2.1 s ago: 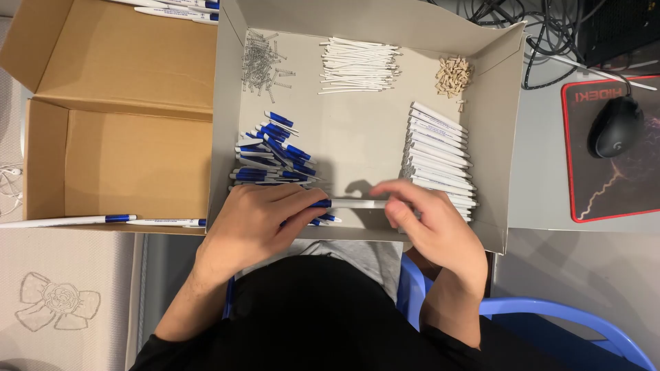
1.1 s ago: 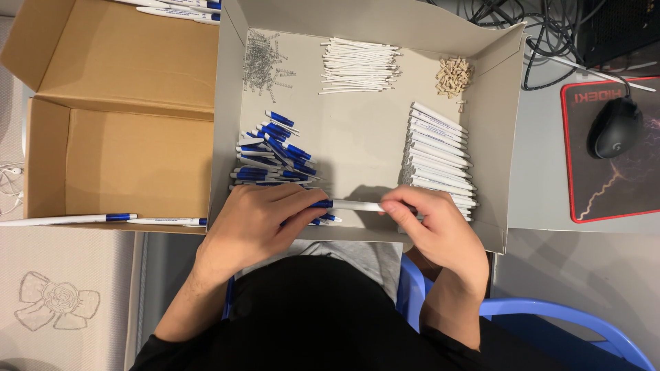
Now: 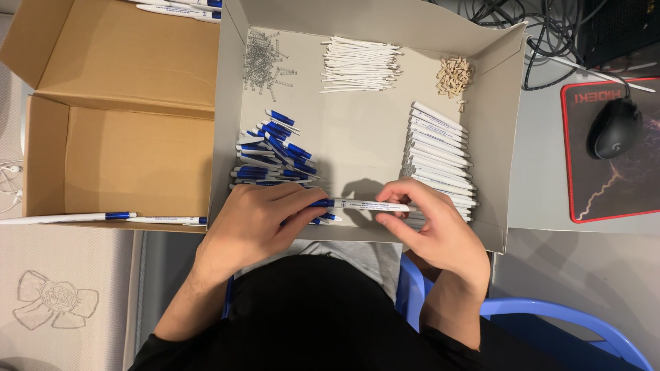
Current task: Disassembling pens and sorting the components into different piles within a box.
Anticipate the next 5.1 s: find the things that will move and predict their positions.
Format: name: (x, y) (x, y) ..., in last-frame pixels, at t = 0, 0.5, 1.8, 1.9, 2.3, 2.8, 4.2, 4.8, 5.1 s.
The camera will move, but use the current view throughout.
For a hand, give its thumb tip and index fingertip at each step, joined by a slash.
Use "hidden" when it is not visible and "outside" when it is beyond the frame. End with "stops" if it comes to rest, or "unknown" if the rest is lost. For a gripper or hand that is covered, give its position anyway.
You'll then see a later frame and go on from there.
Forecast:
white pen barrel: (373, 206) (375, 206) (377, 213) (376, 211) (377, 208) (389, 200) (384, 202) (399, 197) (400, 196)
blue pen top with white clip: (320, 203) (321, 204) (323, 204) (323, 204) (325, 203) (319, 196) (278, 203) (221, 202) (208, 202)
thin white ink refill: hidden hidden hidden hidden hidden hidden (328, 200) (312, 195) (302, 193)
left hand: (318, 207)/(332, 196) (317, 208)/(334, 195) (319, 208)/(336, 194) (318, 207)/(335, 194) (319, 207)/(334, 195) (315, 202)/(331, 186) (302, 197)/(304, 197) (266, 189)/(243, 208) (251, 189)/(223, 215)
right hand: (382, 218)/(378, 199) (384, 209)/(376, 200) (380, 221)/(373, 209) (378, 223)/(371, 204) (379, 213)/(369, 208) (388, 209)/(383, 195) (384, 207)/(377, 197) (399, 201)/(392, 193) (400, 200)/(395, 192)

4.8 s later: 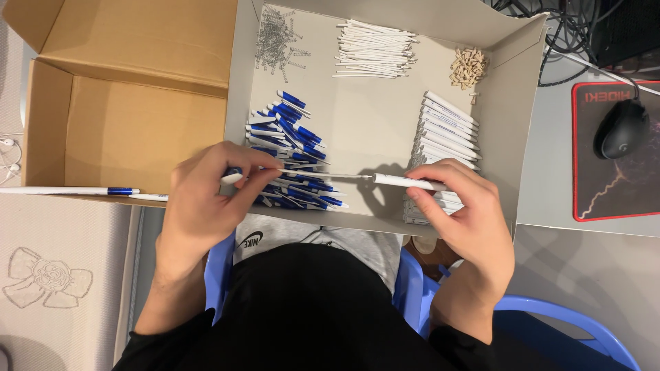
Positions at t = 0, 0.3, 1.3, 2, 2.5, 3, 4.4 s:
white pen barrel: (412, 182) (413, 181) (452, 179) hidden hidden hidden hidden
blue pen top with white clip: (233, 176) (219, 175) (216, 173) (256, 185) (229, 184) (237, 187) hidden
thin white ink refill: (326, 174) (315, 173) (313, 167) (350, 183) (328, 176) (324, 177) hidden
small metal spring: hidden (361, 175) (359, 166) (388, 188) hidden hidden hidden
left hand: (278, 166)/(255, 184) (263, 166)/(234, 189) (258, 163)/(226, 180) (300, 175)/(282, 181) (278, 171)/(246, 187) (276, 179)/(265, 178) (315, 180)/(304, 178)
right hand: (412, 186)/(406, 178) (412, 185)/(408, 177) (458, 182)/(457, 174) (403, 183)/(397, 184) (401, 182)/(397, 178) (334, 62)/(332, 67) (409, 106)/(377, 110)

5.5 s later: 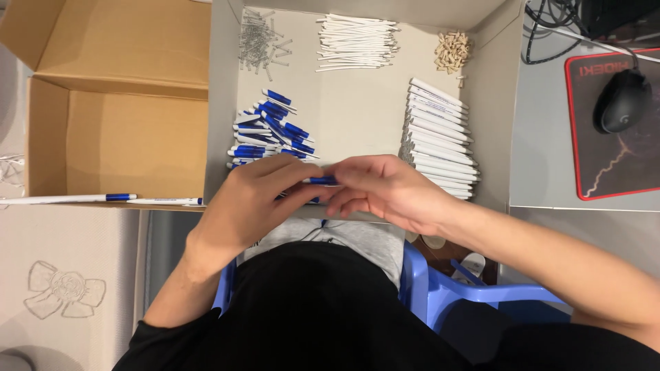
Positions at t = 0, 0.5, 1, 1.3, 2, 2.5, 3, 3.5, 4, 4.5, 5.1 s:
blue pen top with white clip: (320, 180) (327, 176) (335, 184) (317, 178) (274, 163) hidden hidden hidden hidden hidden hidden
white pen barrel: (165, 201) (165, 201) (165, 201) (165, 201) (165, 201) (165, 201) (165, 201) (165, 201) (165, 201) (182, 194) (186, 192)
left hand: (325, 192)/(326, 175) (325, 177)/(337, 156) (326, 186)/(336, 172) (332, 190)/(345, 180) (269, 167)/(277, 158) (269, 180)/(258, 179) (275, 170)/(271, 179) (171, 146)/(179, 141) (168, 194)/(161, 191) (166, 191)/(175, 193) (179, 196)/(187, 192)
right hand: (340, 176)/(317, 177) (337, 181)/(312, 174) (340, 174)/(317, 177) (343, 179)/(317, 180) (342, 189)/(317, 177) (368, 174)/(360, 181) (455, 46)/(457, 49) (447, 54)/(462, 65) (395, 168)/(396, 162) (389, 160)/(386, 158) (397, 159)/(392, 156)

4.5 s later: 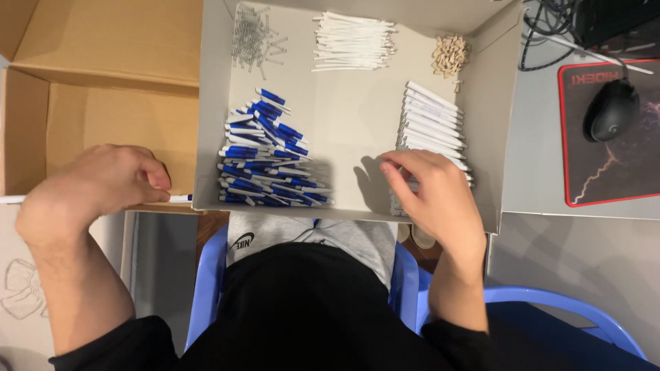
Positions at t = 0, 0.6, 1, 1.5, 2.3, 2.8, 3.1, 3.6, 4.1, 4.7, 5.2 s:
white pen barrel: (173, 198) (173, 195) (161, 175) hidden (360, 167) (358, 161) (360, 156) (358, 158) (356, 167) (355, 174) (356, 186)
blue pen top with white clip: (190, 198) (192, 194) (191, 166) (179, 166) (306, 167) (304, 163) (303, 161) (303, 160) (308, 165) (307, 170) (313, 186)
white and blue pen: (12, 199) (12, 199) (46, 192) (50, 191) (57, 189) stops
left hand: (156, 191)/(165, 193) (169, 196)/(177, 192) (173, 177)/(170, 174) (160, 169)/(99, 166) (312, 169)/(320, 163) (307, 168)/(321, 154) (303, 167)/(320, 152) (304, 165)/(319, 149) (312, 177)/(326, 155) (312, 175)/(324, 161) (310, 184)/(322, 186)
right hand: (386, 165)/(383, 163) (394, 165)/(389, 161) (392, 165)/(388, 163) (392, 167)/(386, 165) (394, 170)/(386, 163) (394, 168)/(388, 150) (413, 161)/(407, 131) (395, 170)/(400, 134) (392, 172)/(384, 172) (393, 176)/(395, 191) (394, 184)/(396, 196)

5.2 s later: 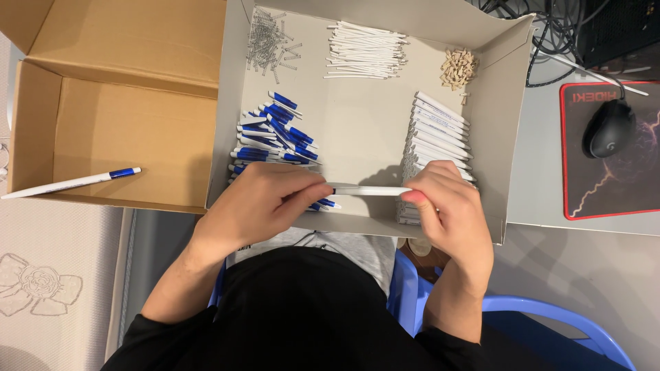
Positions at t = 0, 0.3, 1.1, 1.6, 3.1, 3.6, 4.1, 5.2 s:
blue pen top with white clip: (329, 190) (323, 173) (322, 175) (324, 177) stops
left hand: (322, 188)/(333, 189) (325, 178)/(336, 164) (321, 179)/(333, 167) stops
right hand: (403, 191)/(404, 203) (404, 180)/(405, 191) (403, 182)/(394, 179) stops

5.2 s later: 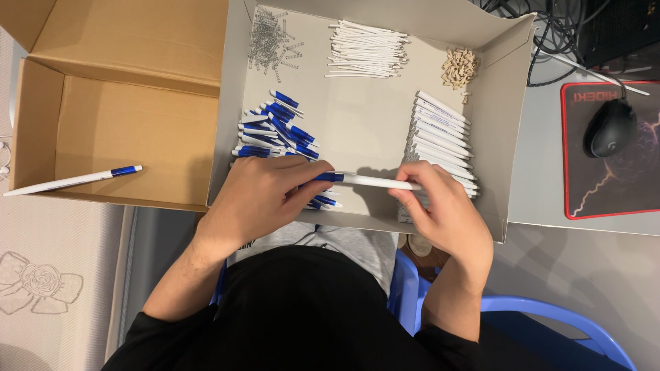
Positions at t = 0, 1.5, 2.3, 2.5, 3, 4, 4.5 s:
white pen barrel: (381, 182) (395, 172) (399, 172) (399, 178) (394, 176) (391, 182) (386, 180)
left hand: (323, 180)/(337, 167) (314, 179)/(329, 161) (317, 183)/(331, 173) (316, 178)/(330, 170) (219, 159)/(239, 169) (339, 168)/(353, 162) (345, 192)/(356, 188)
right hand: (395, 190)/(397, 182) (408, 178)/(395, 169) (404, 180)/(397, 172) (402, 184)/(394, 176) (399, 185)/(395, 175) (395, 189)/(391, 184) (393, 188)/(384, 173)

